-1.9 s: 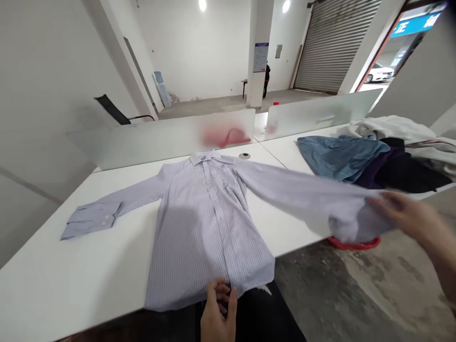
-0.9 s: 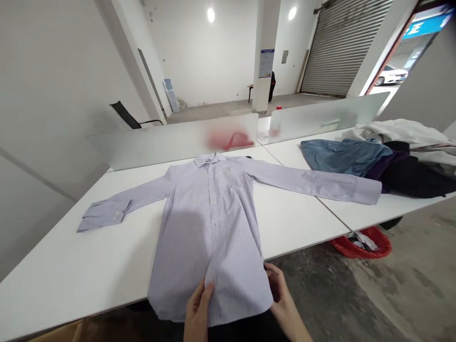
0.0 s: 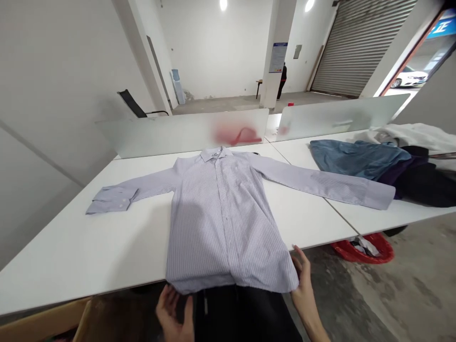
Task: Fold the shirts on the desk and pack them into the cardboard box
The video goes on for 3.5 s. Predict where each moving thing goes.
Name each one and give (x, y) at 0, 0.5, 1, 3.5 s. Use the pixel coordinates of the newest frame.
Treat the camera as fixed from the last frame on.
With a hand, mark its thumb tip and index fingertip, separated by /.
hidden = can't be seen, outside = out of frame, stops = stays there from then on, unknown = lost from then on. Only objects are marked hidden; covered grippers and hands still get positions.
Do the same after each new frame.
left hand: (189, 292)/(165, 283) (170, 301)/(168, 299) (160, 304)/(164, 284) (248, 248)/(243, 230)
right hand: (286, 268)/(295, 251) (318, 274)/(314, 261) (327, 275)/(329, 263) unknown

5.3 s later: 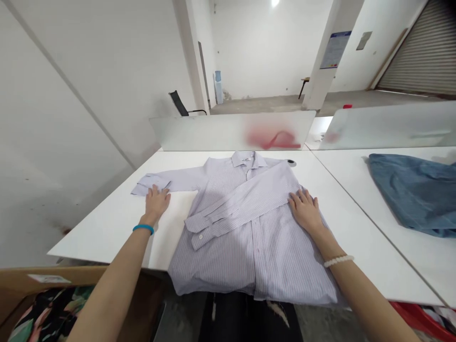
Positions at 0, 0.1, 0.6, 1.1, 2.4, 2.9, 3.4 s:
right hand: (290, 200)/(291, 194) (290, 200)/(290, 195) (300, 190)/(282, 194) (287, 227)/(274, 202) unknown

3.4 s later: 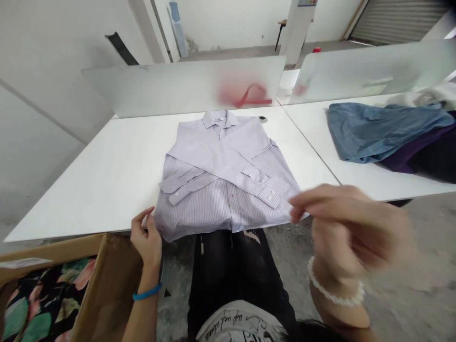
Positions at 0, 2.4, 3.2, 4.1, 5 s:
lavender striped shirt: (225, 173) (224, 180) (218, 168) (223, 184) (221, 184)
left hand: (150, 216)/(152, 209) (123, 160)/(138, 156) (183, 178)/(175, 168) (185, 203)/(175, 190) (210, 208)/(209, 193)
right hand: (309, 237)/(305, 234) (329, 127)/(310, 148) (259, 169)/(259, 158) (267, 190)/(266, 176) (301, 201)/(288, 197)

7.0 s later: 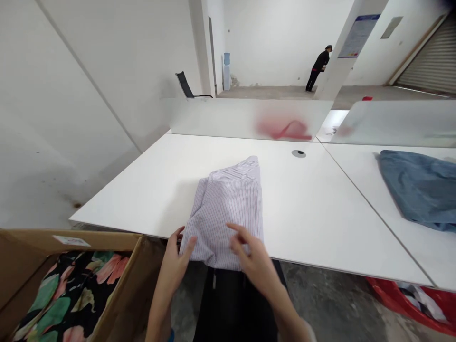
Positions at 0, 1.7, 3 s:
lavender striped shirt: (228, 214) outside outside
right hand: (230, 241)/(225, 226) outside (251, 253)/(235, 232)

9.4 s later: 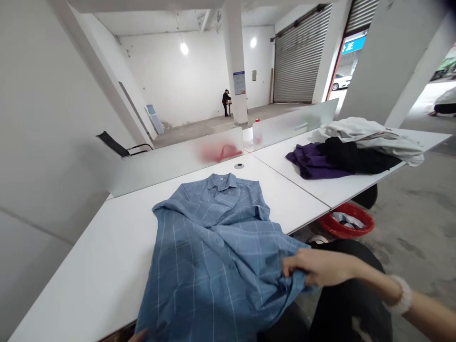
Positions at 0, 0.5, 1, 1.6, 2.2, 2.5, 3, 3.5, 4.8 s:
blue checked shirt: (214, 252) (214, 229) (223, 216) (224, 215) (216, 223) (215, 223) (215, 224) (221, 221) (229, 216)
right hand: (303, 282)/(287, 283) (245, 232)/(241, 218) (239, 185)/(237, 181) (253, 208)/(245, 205) (239, 205)/(233, 204) (220, 207)/(214, 208) (191, 216)/(192, 211) (248, 160)/(247, 162) (330, 180)/(343, 178)

